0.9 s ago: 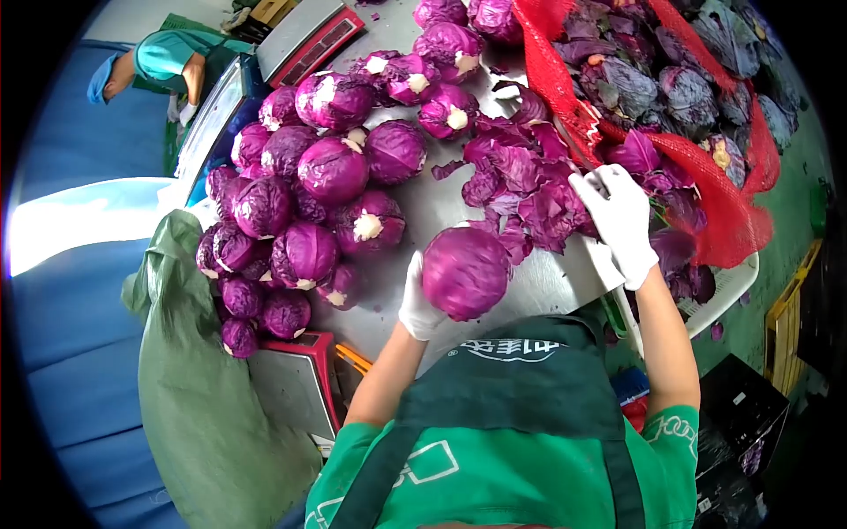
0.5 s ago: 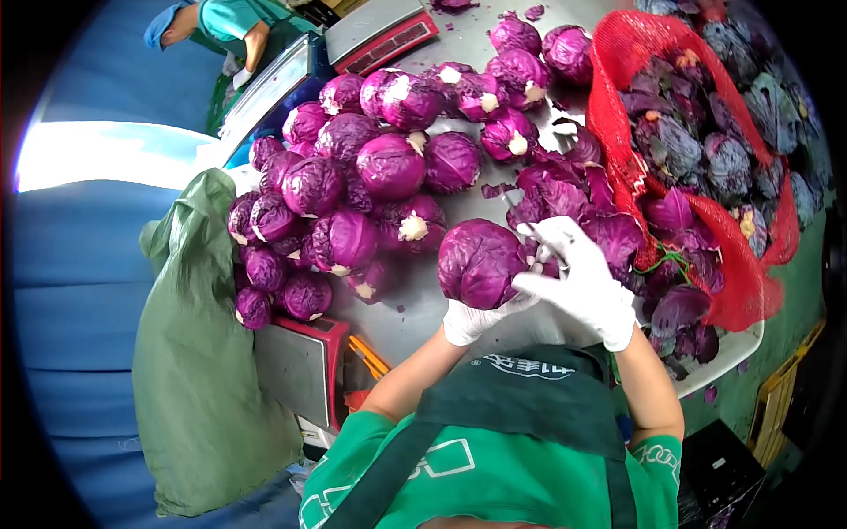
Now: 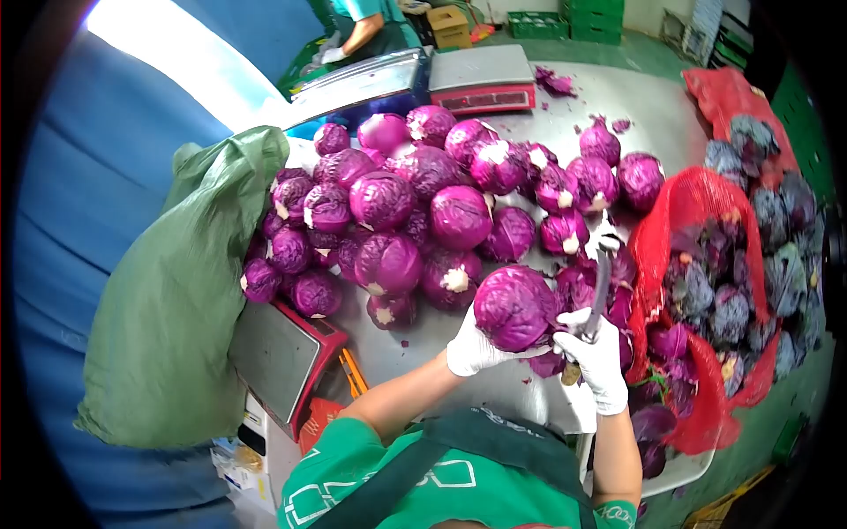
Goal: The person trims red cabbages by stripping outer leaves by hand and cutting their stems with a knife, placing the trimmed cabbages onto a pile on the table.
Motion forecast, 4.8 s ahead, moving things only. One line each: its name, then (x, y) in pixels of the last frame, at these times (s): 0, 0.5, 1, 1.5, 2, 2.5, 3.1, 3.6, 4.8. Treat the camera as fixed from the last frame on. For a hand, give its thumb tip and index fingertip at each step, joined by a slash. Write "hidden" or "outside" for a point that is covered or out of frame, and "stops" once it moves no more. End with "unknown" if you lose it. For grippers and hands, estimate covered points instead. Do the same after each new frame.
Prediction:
trimmed purple cabbage: (515, 308) (463, 151) hidden hidden hidden hidden hidden hidden hidden
knife with wooden handle: (597, 299) (670, 275) hidden hidden hidden (648, 390) (674, 362) hidden hidden
leafy blue-gray cabbage: (691, 288) (691, 288) (691, 288) (691, 288) (688, 292) (655, 285) (651, 286) (591, 334) (534, 354)
heap of loose purple leaves: (580, 298) (580, 298) (594, 327) (631, 450) hidden hidden hidden hidden hidden
left hand: (493, 283)/(537, 286) (463, 163)/(464, 127) (419, 107)/(388, 96) (485, 117)/(467, 82) (704, 296)/(711, 288) (686, 302)/(691, 278) (677, 287)/(672, 242) (604, 352)/(607, 322) (547, 386)/(559, 342)
right hand: (552, 339)/(559, 320) (640, 279)/(640, 270) (562, 316)/(559, 290) (630, 442)/(642, 425) (701, 452)/(716, 437) (641, 385)/(644, 366) (669, 350)/(667, 338) (628, 369)/(646, 346) (599, 351)/(624, 339)

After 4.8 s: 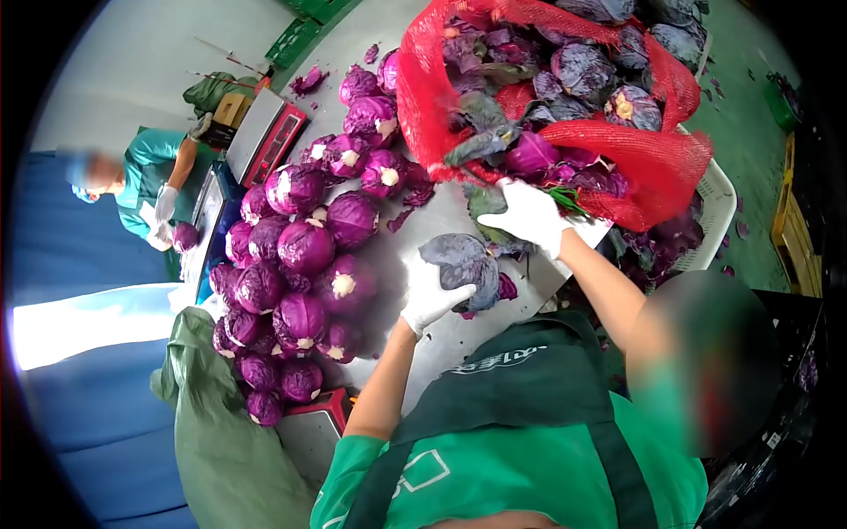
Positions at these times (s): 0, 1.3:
green outer cabbage leaf: (490, 212) (491, 194)
right hand: (484, 219)/(502, 188) (515, 283)/(509, 272)

